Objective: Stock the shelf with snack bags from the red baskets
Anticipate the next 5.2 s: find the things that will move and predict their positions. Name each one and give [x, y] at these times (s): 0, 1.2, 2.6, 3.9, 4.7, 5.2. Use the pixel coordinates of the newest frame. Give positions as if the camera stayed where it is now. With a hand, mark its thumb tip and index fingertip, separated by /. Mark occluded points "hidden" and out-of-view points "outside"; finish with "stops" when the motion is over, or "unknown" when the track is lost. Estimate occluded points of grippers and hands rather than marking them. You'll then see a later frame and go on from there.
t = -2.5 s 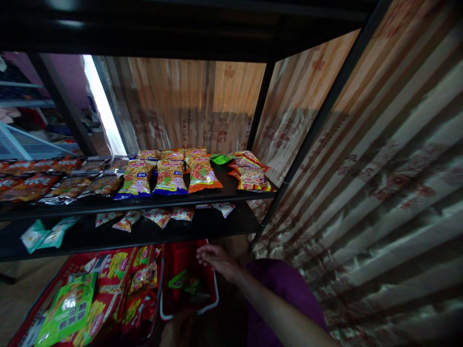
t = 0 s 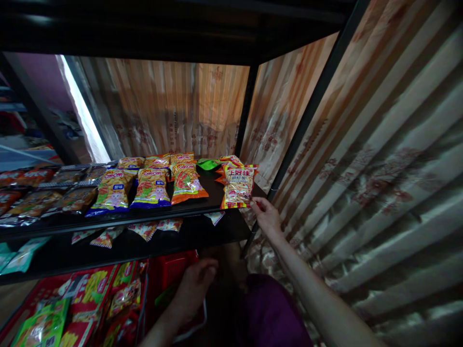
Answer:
red and yellow striped prawn cracker bag: [238, 186] [232, 223] [221, 225] [228, 198] [234, 179] [245, 174]
red and yellow striped prawn cracker bag: [231, 162] [231, 162] [231, 165] [244, 207] [252, 191] [257, 191]
left hand: [216, 268]/[219, 264] [226, 245]/[216, 223] [215, 223]/[212, 218] [225, 196]/[227, 196] [231, 178]/[235, 179] [243, 172]/[240, 169]
right hand: [251, 201]/[250, 200] [241, 196]/[239, 200] [243, 166]/[240, 165] [249, 193]/[246, 180] [244, 205]/[242, 197] [249, 204]/[248, 192]

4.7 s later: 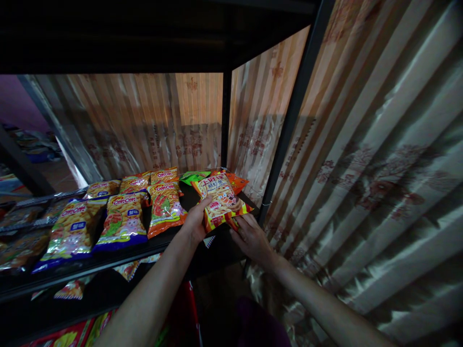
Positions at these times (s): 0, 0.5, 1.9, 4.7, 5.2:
red and yellow striped prawn cracker bag: [217, 199] [229, 190] [220, 191] [206, 194] [212, 204]
red and yellow striped prawn cracker bag: [239, 211] [245, 209] hidden [241, 192] [241, 192]
green rice crust snack pouch: [194, 177] [194, 177] [194, 177] [195, 177] [197, 165]
left hand: [213, 198]/[219, 199] [227, 189]/[224, 184] [218, 190]/[216, 188] [210, 211]/[213, 197] [186, 176]/[188, 178]
right hand: [232, 230]/[229, 220] [238, 227]/[236, 212] unknown

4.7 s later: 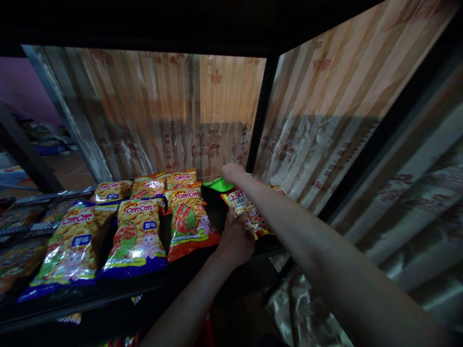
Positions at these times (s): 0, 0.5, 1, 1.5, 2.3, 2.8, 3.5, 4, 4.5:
red and yellow striped prawn cracker bag: [245, 210] [267, 231] stops
green rice crust snack pouch: [219, 184] [226, 170] [224, 172] [230, 172] [217, 179] [229, 183] [215, 174] [219, 172] [250, 166]
left hand: [249, 233]/[249, 212] [217, 185]/[219, 186] [227, 188]/[224, 180] [227, 196]/[219, 177] [221, 197]/[213, 192] [220, 201]/[220, 197] [205, 195]/[206, 189] [208, 192]/[209, 185] [248, 191]/[237, 178]
right hand: [225, 179]/[223, 174] [242, 173]/[239, 168] [252, 196]/[245, 189] [256, 193]/[252, 189] [233, 198]/[239, 191] [247, 202]/[251, 186] [253, 187]/[249, 184] [244, 185]/[241, 179] [275, 197]/[268, 174]

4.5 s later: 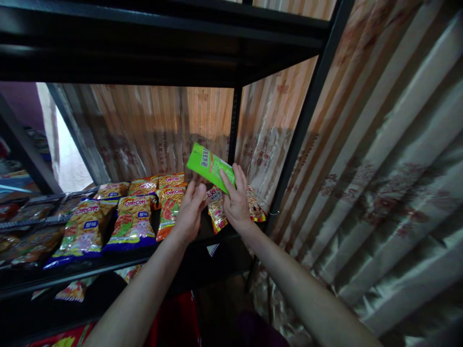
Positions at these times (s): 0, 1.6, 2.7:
green rice crust snack pouch: [211, 168] [218, 218] [225, 218]
left hand: [200, 181]/[200, 175] [198, 200]/[200, 193] [220, 194]/[220, 206]
right hand: [224, 187]/[218, 172] [247, 223]/[243, 225] [220, 244]/[227, 210]

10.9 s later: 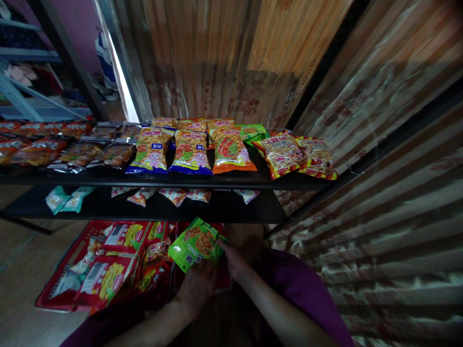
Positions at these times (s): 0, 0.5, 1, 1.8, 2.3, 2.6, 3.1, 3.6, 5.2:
green rice crust snack pouch: [196, 246] [202, 237] [199, 250] [203, 234] [207, 230] [208, 229] [209, 226] [207, 226] [196, 239]
left hand: [210, 279]/[214, 277] [190, 237]/[191, 234] [193, 242]/[192, 241] [191, 228]/[191, 228] [196, 232]/[197, 229] [196, 239]/[198, 232] [199, 244]/[199, 233] [191, 243]/[190, 223] [194, 244]/[200, 244]
right hand: [217, 239]/[213, 239] [225, 234]/[220, 229] [224, 234]/[215, 231] [224, 233]/[214, 232] [225, 235]/[220, 233] [226, 235]/[222, 233] [228, 235]/[223, 231] [226, 238]/[222, 233] [200, 289]/[194, 263]

